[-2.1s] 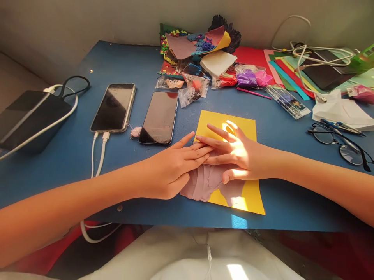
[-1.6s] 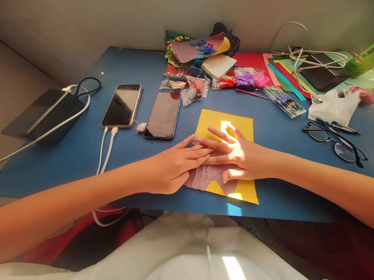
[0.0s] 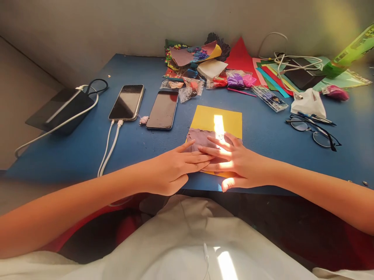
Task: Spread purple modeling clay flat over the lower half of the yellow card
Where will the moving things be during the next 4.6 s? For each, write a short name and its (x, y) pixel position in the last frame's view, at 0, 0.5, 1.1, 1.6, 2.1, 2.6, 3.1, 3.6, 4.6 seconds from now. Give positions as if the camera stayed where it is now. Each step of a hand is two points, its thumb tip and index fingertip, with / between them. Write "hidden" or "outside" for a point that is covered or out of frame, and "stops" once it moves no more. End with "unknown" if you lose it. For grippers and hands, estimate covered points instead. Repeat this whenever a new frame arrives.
yellow card: (216, 139) (211, 132) (216, 133) (226, 127) (236, 150) stops
purple modeling clay: (205, 146) (210, 151) (212, 149) (216, 147) (221, 158) (218, 158) stops
left hand: (186, 171)/(215, 167) (202, 151)/(211, 148) (196, 142)/(210, 137) (202, 151)/(205, 140) (193, 136)/(205, 129) (192, 135)/(207, 129) (193, 135)/(209, 132) (188, 140)/(205, 135) (184, 154)/(200, 146)
right hand: (218, 191)/(197, 168) (231, 147)/(215, 132) (222, 164)/(209, 154) (219, 148)/(214, 139) (217, 149)/(208, 131) (213, 152)/(202, 132) (210, 153)/(202, 134) (210, 153)/(196, 136) (208, 161)/(194, 150)

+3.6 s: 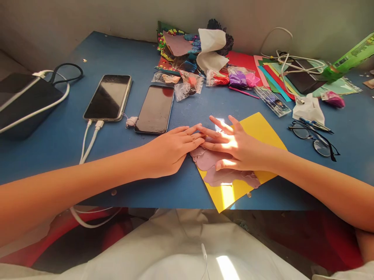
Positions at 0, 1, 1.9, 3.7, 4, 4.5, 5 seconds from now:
white charging cable: (91, 146) (91, 146) (91, 146) (77, 175) (80, 175) (81, 177) (78, 178)
left hand: (186, 148)/(205, 142) (182, 167)/(201, 155) (189, 185)/(207, 168) (78, 141)/(66, 156) (84, 135)/(75, 142) (88, 130)/(85, 139) (85, 128)/(83, 139)
right hand: (211, 164)/(196, 143) (210, 173)/(193, 160) (216, 187)/(196, 174) (204, 144)/(206, 149) (141, 86)/(146, 89) (104, 70)/(111, 77) unknown

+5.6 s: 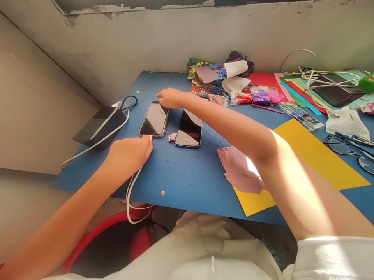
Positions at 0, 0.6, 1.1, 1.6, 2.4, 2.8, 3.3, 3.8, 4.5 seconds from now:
yellow card: (295, 152) (277, 164) (268, 156) (250, 139) (249, 140) (245, 139) stops
purple modeling clay: (241, 170) (266, 160) (248, 159) (239, 150) (239, 148) (236, 145) stops
white charging cable: (135, 177) (146, 155) stops
left hand: (147, 141)/(141, 150) (255, 182)/(258, 169) (238, 176)/(251, 168) (236, 164)/(243, 157) (245, 166)/(246, 168) (246, 167)/(248, 167) (241, 166)/(247, 167) (244, 168)/(248, 168) (246, 165)/(248, 163)
right hand: (160, 100)/(157, 102) (225, 98)/(223, 104) (266, 155)/(253, 149) (262, 177)/(256, 178) (256, 170)/(253, 171) (253, 167)/(249, 165) (256, 165)/(253, 167) (257, 163)/(258, 168) (259, 163)/(257, 164)

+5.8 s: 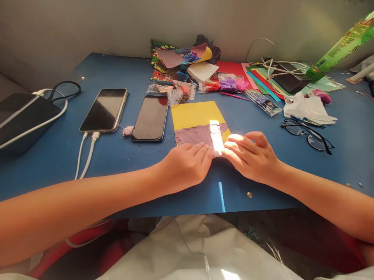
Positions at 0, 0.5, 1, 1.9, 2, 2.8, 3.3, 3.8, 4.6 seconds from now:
left hand: (209, 156)/(210, 154) (209, 155)/(209, 153) (208, 155)/(209, 153) (207, 155)/(206, 154) (206, 154)/(206, 154) (206, 154)/(204, 154) (208, 155)/(206, 154) (206, 154)/(207, 153) (202, 155)/(202, 152)
right hand: (223, 150)/(223, 156) (223, 148)/(230, 154) (225, 146)/(228, 155) (227, 149)/(227, 155) (227, 147)/(227, 154) (226, 146)/(228, 152) (223, 148)/(225, 153) (230, 145)/(232, 152) (242, 139)/(238, 140)

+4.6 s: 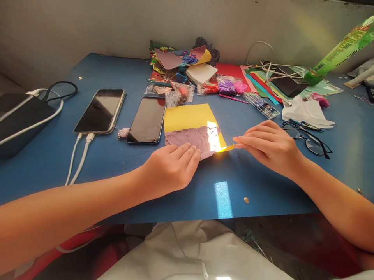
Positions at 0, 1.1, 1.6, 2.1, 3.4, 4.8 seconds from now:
left hand: (198, 159)/(199, 156) (207, 177)/(213, 168) (206, 176)/(212, 167) (208, 176)/(215, 165) (185, 164)/(190, 163) (194, 167)/(202, 167)
right hand: (239, 143)/(235, 143) (227, 160)/(221, 162) (230, 160)/(222, 163) (228, 166)/(220, 164) (203, 160)/(200, 160) (204, 159)/(203, 164)

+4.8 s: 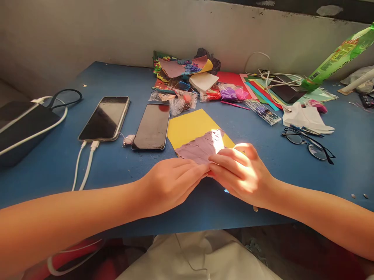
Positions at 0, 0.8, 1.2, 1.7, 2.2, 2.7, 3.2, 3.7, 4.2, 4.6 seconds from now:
purple modeling clay: (201, 150) (205, 150) (204, 151) (203, 153) (205, 154) (208, 155) (207, 155) (204, 154) (205, 146) (207, 149)
left hand: (204, 175)/(211, 175) (204, 176)/(207, 176) (204, 175)/(200, 177) (203, 177)/(201, 175) (197, 174)/(200, 173) (204, 192)/(199, 178) (204, 183)/(201, 176) (196, 168)/(200, 173) (198, 162)/(201, 165) (200, 166)/(202, 172)
right hand: (213, 167)/(211, 171) (214, 169)/(212, 170) (217, 170)/(210, 173) (216, 168)/(218, 178) (227, 162)/(229, 166) (231, 146)/(226, 144) (234, 150)/(219, 143) (223, 167)/(215, 158) (216, 166)/(209, 164) (210, 167)/(204, 168)

